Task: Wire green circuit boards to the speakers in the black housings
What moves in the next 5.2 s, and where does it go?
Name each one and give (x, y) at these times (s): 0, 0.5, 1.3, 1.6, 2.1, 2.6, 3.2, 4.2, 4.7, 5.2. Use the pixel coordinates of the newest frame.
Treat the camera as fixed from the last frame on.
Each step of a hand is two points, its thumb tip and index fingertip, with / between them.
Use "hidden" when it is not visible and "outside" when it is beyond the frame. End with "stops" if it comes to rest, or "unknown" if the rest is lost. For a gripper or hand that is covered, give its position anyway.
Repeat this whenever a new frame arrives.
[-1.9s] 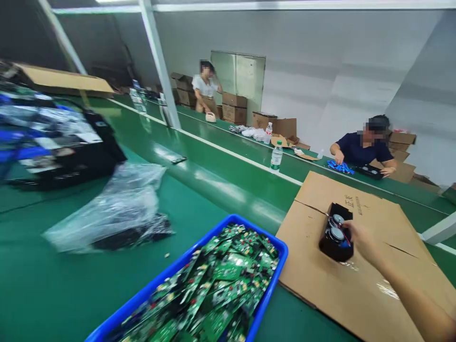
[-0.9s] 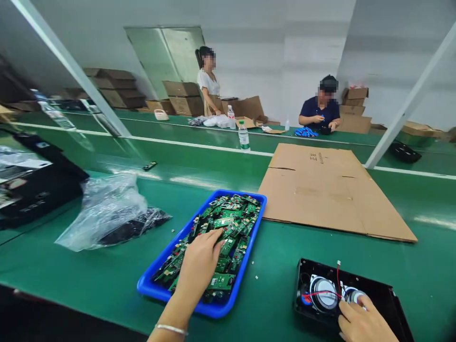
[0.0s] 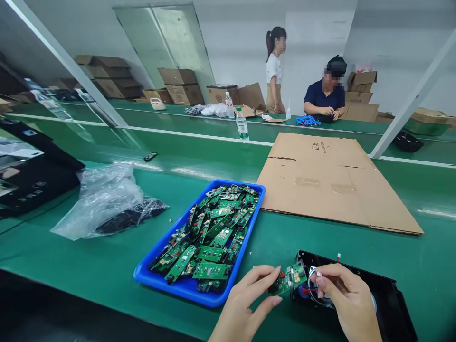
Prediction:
green circuit board: (289, 279) (282, 285) (289, 293) (290, 297) (307, 298) (324, 299) (326, 294) (327, 298) (320, 294) (322, 296)
left hand: (276, 296)/(286, 270) (269, 291)/(276, 271) (288, 308)/(289, 281) (293, 318)/(296, 286) unknown
right hand: (315, 274)/(312, 275) (308, 286)/(302, 291) (303, 291)/(298, 301) (300, 292)/(296, 303) (346, 279)/(343, 274) (349, 292)/(343, 297) (349, 293)/(342, 296) (337, 297)/(326, 285) (333, 290)/(325, 286) (354, 290)/(357, 287)

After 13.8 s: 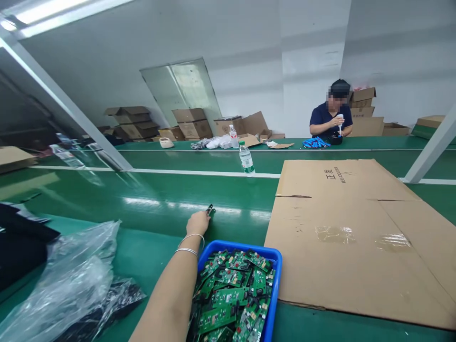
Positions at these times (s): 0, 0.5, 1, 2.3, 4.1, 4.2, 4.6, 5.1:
green circuit board: (209, 211) (196, 259) hidden outside hidden hidden outside outside
left hand: (214, 217)/(211, 217) (195, 274)/(188, 264) unknown

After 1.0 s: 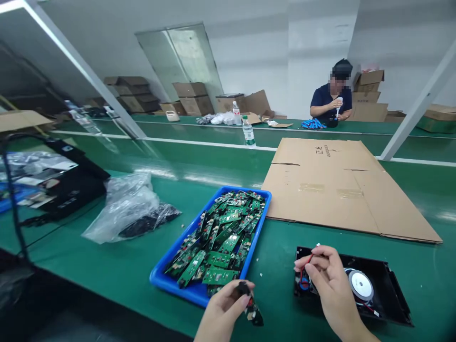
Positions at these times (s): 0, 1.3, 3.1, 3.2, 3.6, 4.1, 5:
green circuit board: hidden (284, 301) hidden (315, 308) (321, 291) (323, 290) (327, 295)
right hand: (309, 264)/(308, 255) (299, 302)/(290, 299) (364, 308)/(357, 305) (361, 300)/(354, 303) (345, 280)/(345, 284) (340, 291)/(332, 294) (336, 285)/(325, 280)

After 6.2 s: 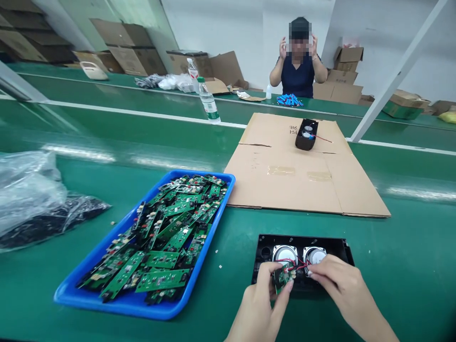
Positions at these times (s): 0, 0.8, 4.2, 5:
green circuit board: (284, 276) (281, 273) outside hidden
black speaker housing: (307, 134) (307, 134) (315, 138) (326, 253)
left hand: (287, 281)/(285, 272) (291, 277)/(289, 269) (291, 148)/(289, 148) (266, 253)/(278, 236)
right hand: (316, 270)/(308, 275) (307, 276)/(301, 277) (305, 207)/(305, 192) unknown

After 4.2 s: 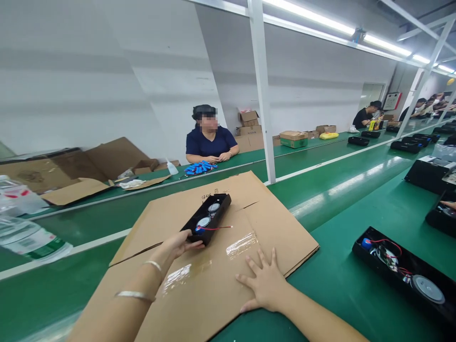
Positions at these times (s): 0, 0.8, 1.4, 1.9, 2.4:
black speaker housing: (207, 219) outside outside stops
left hand: (198, 231)/(198, 230) outside outside outside unknown

